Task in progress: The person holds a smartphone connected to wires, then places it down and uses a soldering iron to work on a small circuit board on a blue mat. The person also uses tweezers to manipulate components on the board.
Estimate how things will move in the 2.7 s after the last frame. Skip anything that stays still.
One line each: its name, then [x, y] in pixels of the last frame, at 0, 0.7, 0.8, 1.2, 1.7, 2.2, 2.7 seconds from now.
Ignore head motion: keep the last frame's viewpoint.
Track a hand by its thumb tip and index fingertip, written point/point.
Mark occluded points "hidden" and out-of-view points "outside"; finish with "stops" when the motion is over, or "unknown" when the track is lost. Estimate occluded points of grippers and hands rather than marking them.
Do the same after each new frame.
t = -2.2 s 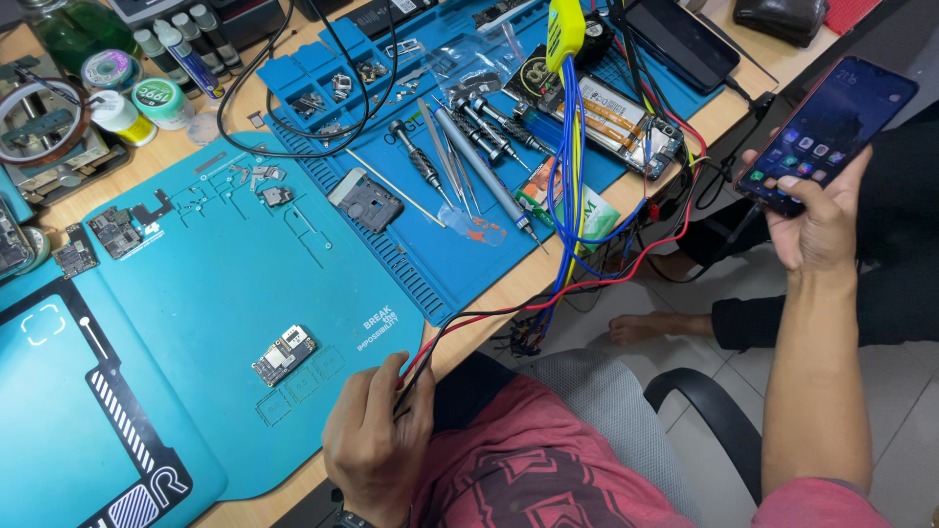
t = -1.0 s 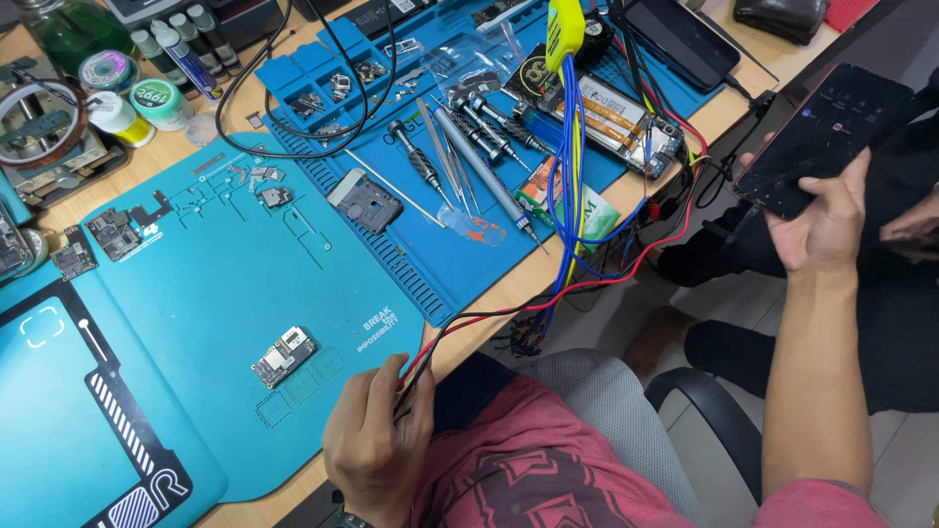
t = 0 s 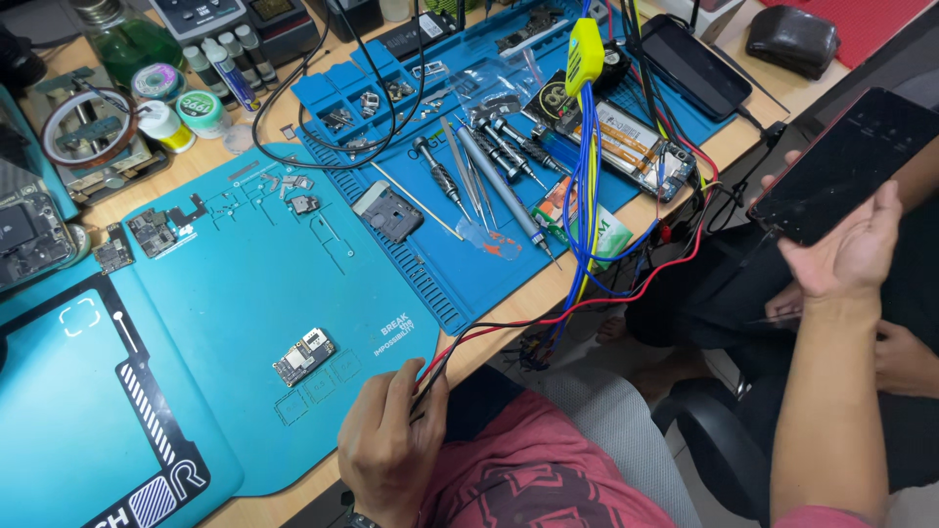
smartphone with red frame: [844, 166] [833, 174] [831, 178] [830, 189] [838, 197] [847, 204] [838, 220]
right hand: [888, 187]/[828, 149] [888, 182]/[817, 155] [880, 184]/[816, 158] [883, 190]/[818, 163] [902, 194]/[815, 178] [845, 244]/[835, 186] [877, 233]/[821, 203]

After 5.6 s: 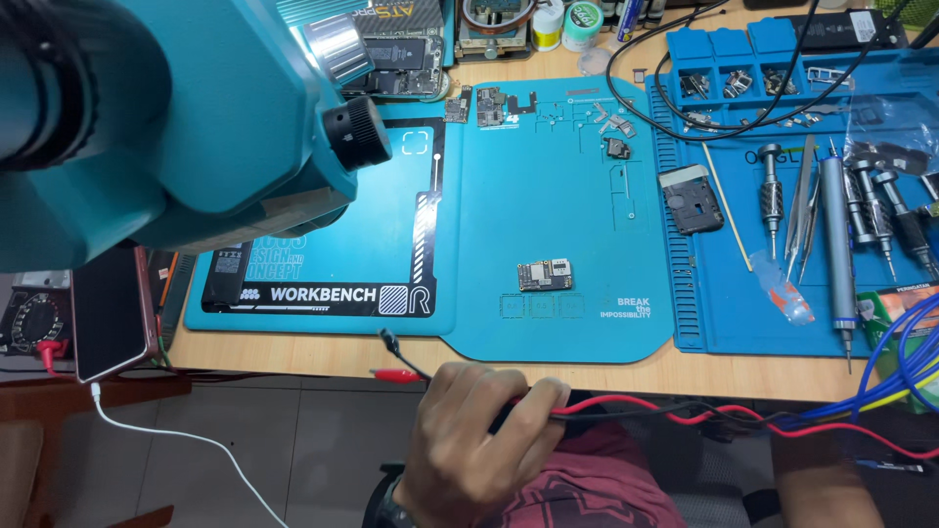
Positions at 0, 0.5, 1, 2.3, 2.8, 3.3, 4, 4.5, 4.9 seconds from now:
small circuit board: [544, 274] [544, 274] [544, 274] [536, 269] [533, 253] [528, 255] stops
black alligator clip lead: [399, 352] [452, 302] [511, 307] [611, 288] [593, 278] [579, 273] [574, 272] [570, 273] [567, 264]
red alligator clip lead: [396, 375] [452, 325] [511, 339] [612, 340] [602, 328] [588, 316] hidden hidden hidden
left hand: [552, 400]/[556, 399] [596, 381]/[588, 385] [664, 452]/[654, 478] [534, 292]/[546, 262] [542, 259]/[549, 235] [549, 256]/[549, 233] [554, 259]/[552, 233] [551, 258]/[551, 231] [537, 268]/[541, 228]
right hand: [821, 363]/[815, 317] [711, 413]/[719, 390] unknown

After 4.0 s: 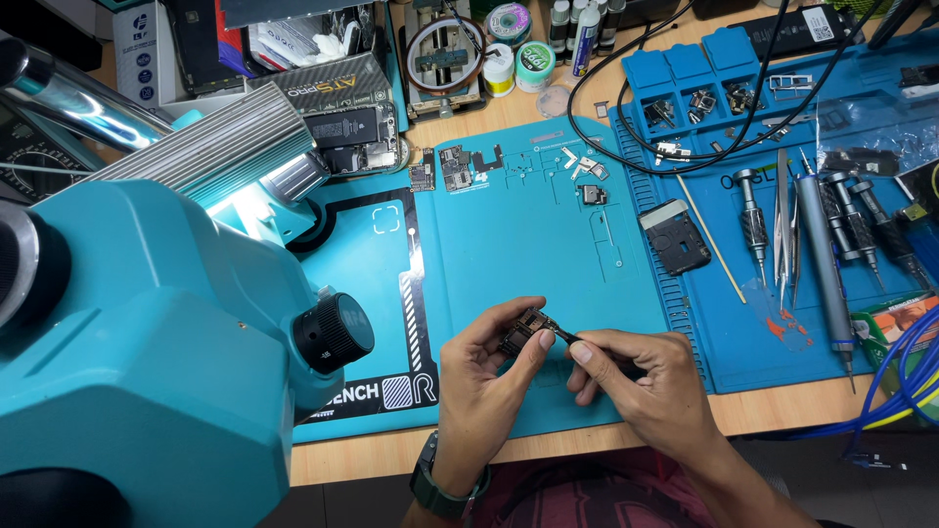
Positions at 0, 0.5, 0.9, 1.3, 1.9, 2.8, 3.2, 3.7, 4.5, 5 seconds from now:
black alligator clip lead: [572, 339] [569, 340] [567, 348] [581, 356] [564, 356] [561, 348] [575, 355] stops
left hand: [552, 341]/[545, 308] [549, 342]/[543, 306] [535, 341]/[532, 300] [550, 353]/[540, 323] [568, 373]/[566, 339] [579, 394]/[588, 369] [550, 401]/[538, 383] [600, 514]/outside outside outside/[627, 527]
right hand: [576, 355]/[564, 372] [570, 356]/[558, 377] [627, 411]/[640, 397] [676, 421]/[674, 407] [691, 441]/[703, 436] [892, 407]/[896, 393] [868, 347]/[856, 342] [757, 404]/[781, 378] [917, 527]/[878, 504] outside/[665, 518]

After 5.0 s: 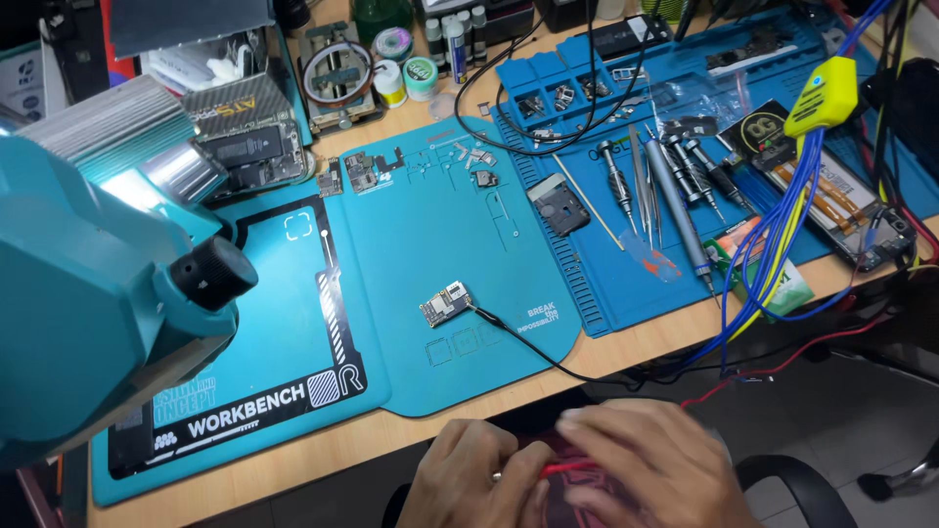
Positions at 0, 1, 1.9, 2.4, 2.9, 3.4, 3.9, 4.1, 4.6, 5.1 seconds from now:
red alligator clip lead: [565, 468] [460, 361] [442, 368] [444, 366] [456, 364] [466, 354] [477, 358] [471, 347] [475, 341] [485, 342]
metal tweezers: [651, 201] [651, 201] [651, 201] [651, 201] [656, 212] [730, 265] [645, 265] [605, 289] [584, 326] [580, 342]
left hand: [549, 482]/[544, 457] [467, 373]/[473, 360] [465, 374]/[454, 339] [465, 373]/[455, 337] [470, 379]/[445, 339] [467, 369]/[469, 343] [489, 375]/[464, 344] [474, 363]/[467, 343] [468, 348]/[484, 341] [481, 347]/[496, 341]
right hand: [578, 499]/[573, 438] [661, 235]/[671, 211] [771, 224]/[772, 216] [642, 215]/[644, 193] [660, 253]/[684, 247] [796, 295]/[797, 271] [598, 314]/[607, 287] [539, 315]/[553, 295] [540, 340]/[538, 327] [532, 350]/[536, 336]

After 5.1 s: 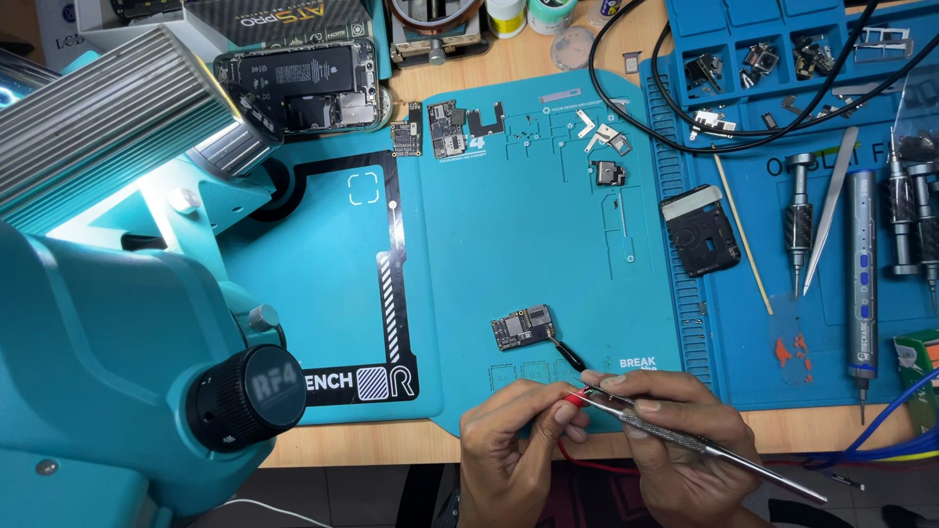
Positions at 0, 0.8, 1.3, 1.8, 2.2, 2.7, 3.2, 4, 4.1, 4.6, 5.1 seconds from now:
small circuit board: [524, 327] [528, 327] [536, 344] stops
red alligator clip lead: [575, 399] [603, 392] [588, 389] [584, 385] [584, 383] [583, 383] [581, 384] [580, 377] [577, 378] [580, 389] [580, 390]
metal tweezers: [701, 446] [684, 417] [652, 418] [645, 415] [644, 411] [643, 408] [642, 407] [626, 394] [630, 399] [640, 412] [642, 414]
left hand: [570, 407]/[588, 400] [543, 365]/[515, 311] [543, 366]/[534, 336] [531, 376]/[522, 359] [532, 375]/[523, 358] [532, 373]/[524, 358] [529, 377]/[543, 370] [542, 374]/[550, 355] [541, 373]/[551, 360] [530, 377]/[549, 362] [530, 376]/[553, 358]
right hand: [631, 424]/[644, 418] [618, 402]/[631, 386] [592, 402]/[595, 381] [590, 399]/[591, 381] [590, 396]/[591, 379] [588, 393]/[592, 382] [590, 391]/[592, 380] [584, 382]/[579, 370] [587, 388]/[584, 376] [588, 396]/[592, 381] [587, 392]/[592, 379]

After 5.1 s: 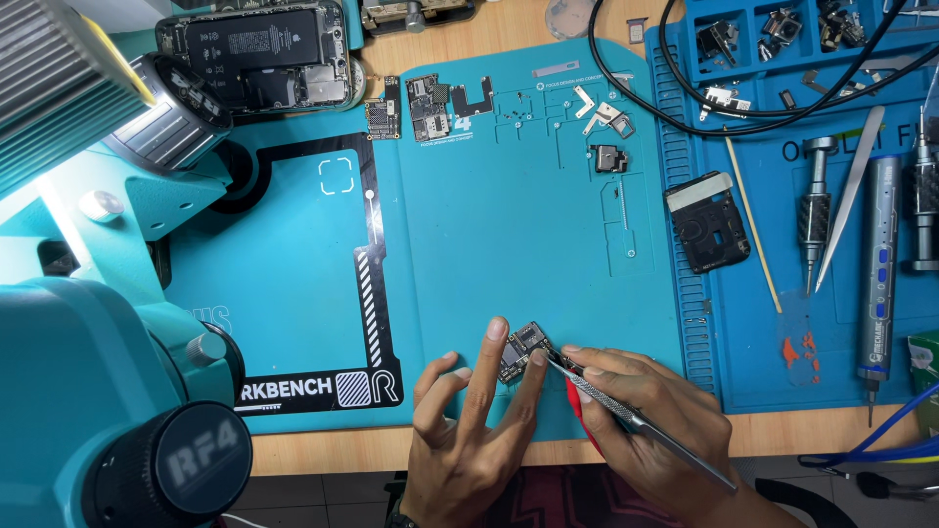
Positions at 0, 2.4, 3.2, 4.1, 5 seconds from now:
metal tweezers: [641, 425] [605, 404] [631, 417] stops
left hand: [520, 382]/[545, 364] [518, 405]/[533, 352] [522, 389]/[542, 371] [505, 391]/[538, 367] [501, 397]/[537, 359]
right hand: [582, 399]/[587, 387] [571, 396]/[559, 367] [576, 398]/[581, 384] stops

